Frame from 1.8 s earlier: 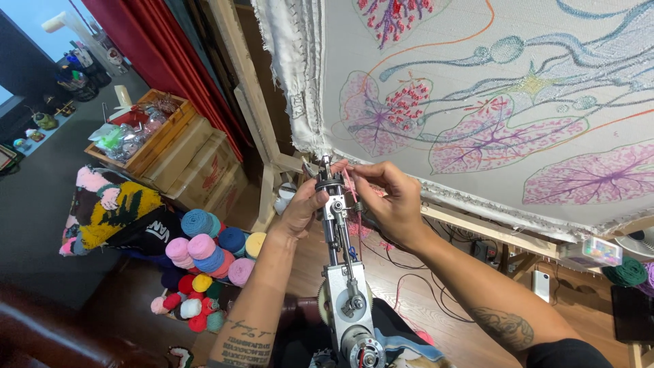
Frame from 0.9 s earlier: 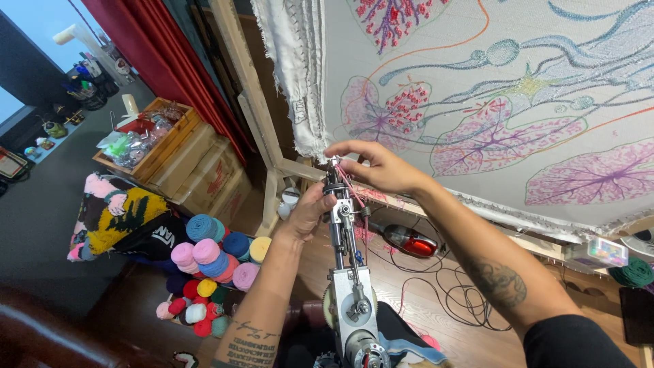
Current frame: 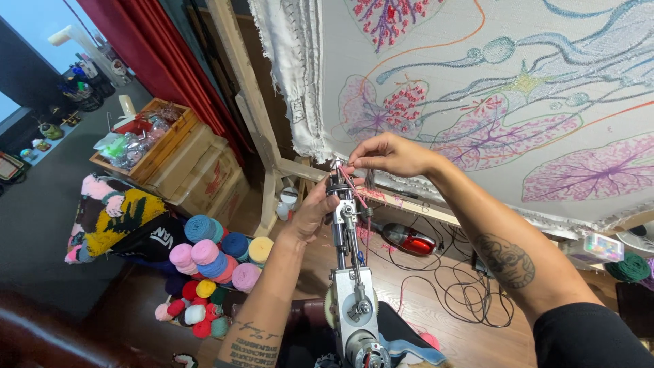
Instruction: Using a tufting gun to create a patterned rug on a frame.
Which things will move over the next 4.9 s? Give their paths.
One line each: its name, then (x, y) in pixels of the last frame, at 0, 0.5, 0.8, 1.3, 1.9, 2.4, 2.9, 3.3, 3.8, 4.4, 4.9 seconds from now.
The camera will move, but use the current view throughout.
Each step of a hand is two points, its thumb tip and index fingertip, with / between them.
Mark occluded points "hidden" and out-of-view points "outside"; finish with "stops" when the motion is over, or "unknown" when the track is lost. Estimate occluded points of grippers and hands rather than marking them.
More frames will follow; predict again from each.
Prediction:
silver and blue tufting gun: (350, 277) (347, 274) (351, 272) (355, 274) (355, 275) (373, 275) (369, 270) (364, 265) (351, 264) (352, 267) (356, 267)
pink yarn strand: (348, 183) (343, 187) (349, 188) (359, 191) (396, 167) (376, 192) (365, 189) (362, 187) (377, 213) (375, 213) (381, 211)
wire yarn threader with tassel: hidden (422, 202) (436, 203) (419, 226) (408, 213) (513, 167) (518, 132) (511, 132) stops
left hand: (337, 197)/(351, 167) (325, 196)/(338, 163) (331, 193)/(347, 163) (339, 196)/(362, 185) (346, 194)/(364, 193) (362, 196)/(388, 188) (355, 193)/(370, 185) (347, 190)/(352, 159) (333, 187)/(339, 159) (335, 188)/(340, 159) (339, 187)/(343, 154)
right hand: (357, 166)/(349, 167) (416, 178)/(415, 180) (407, 174)/(404, 179) (388, 189)/(384, 194) (442, 146)/(435, 146) (571, 119)/(578, 115) (567, 93)/(572, 90) (459, 148)/(452, 150) (402, 228)/(400, 238) (400, 227)/(402, 243) (401, 212)/(397, 225)

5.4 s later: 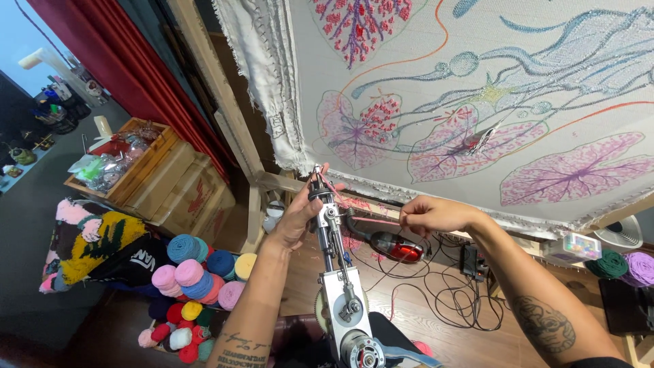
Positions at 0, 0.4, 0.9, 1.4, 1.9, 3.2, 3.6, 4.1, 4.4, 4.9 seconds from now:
silver and blue tufting gun: (341, 278) (342, 278) (342, 280) (336, 282) (333, 283) (333, 275) (367, 227) (425, 197) (430, 194) (413, 202)
pink yarn strand: (373, 220) (378, 219) (380, 222) (348, 213) (338, 208) (323, 198) (346, 171) (372, 141) (396, 140) (403, 150)
left hand: (321, 199)/(326, 165) (321, 201)/(326, 168) (321, 201)/(329, 172) (307, 227)/(336, 205) (318, 238)/(327, 215) (321, 203)/(320, 213) (313, 187)/(311, 185) (366, 168)/(370, 175) (383, 189)/(374, 194) (373, 177)/(369, 186)
right hand: (406, 222)/(410, 234) (408, 213)/(417, 229) (414, 215)/(420, 229) (372, 205)/(373, 215) (354, 201)/(349, 200) (338, 256)/(329, 233) (401, 274)/(387, 254) (435, 229)/(438, 224) (432, 228)/(439, 226) (409, 238)/(414, 227)

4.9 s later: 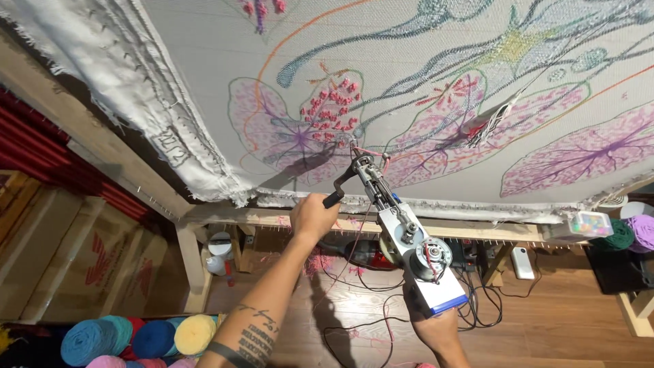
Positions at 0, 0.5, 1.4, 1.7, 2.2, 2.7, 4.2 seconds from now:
silver and blue tufting gun: (405, 233) (401, 228) (379, 199) (383, 194) (380, 194) (404, 199) (418, 220)
pink yarn strand: (376, 155) (377, 151) (369, 136) (374, 137) (374, 135) (381, 140) (380, 142)
left hand: (338, 202)/(333, 216) (328, 196)/(322, 203) (312, 155)/(308, 160) (312, 151)/(310, 156) (312, 146)/(308, 149) (353, 185)/(340, 188) (379, 200)/(371, 201)
right hand: (409, 294)/(412, 274) (400, 282)/(406, 268) (381, 252)/(384, 232) (372, 255)/(377, 245) (372, 245)/(377, 232) (408, 260)/(419, 241) (418, 279)/(420, 261)

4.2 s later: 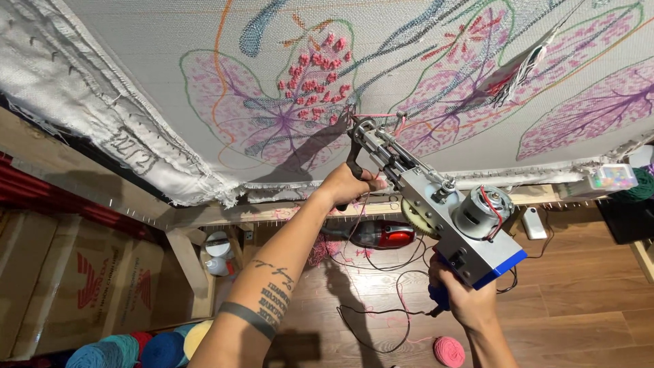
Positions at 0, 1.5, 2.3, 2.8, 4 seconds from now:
silver and blue tufting gun: (434, 204) (428, 184) (487, 213) (484, 218) (480, 225)
pink yarn strand: (380, 117) (396, 111) (420, 112) (421, 128) (413, 136)
left hand: (386, 186)/(376, 187) (376, 161)/(375, 151) (404, 191)/(415, 188) (339, 121)/(347, 128) (349, 135)/(349, 133)
right hand: (440, 274)/(441, 253) (436, 256)/(444, 234) (492, 294)/(495, 275) (494, 299)/(492, 274) (493, 303)/(489, 278)

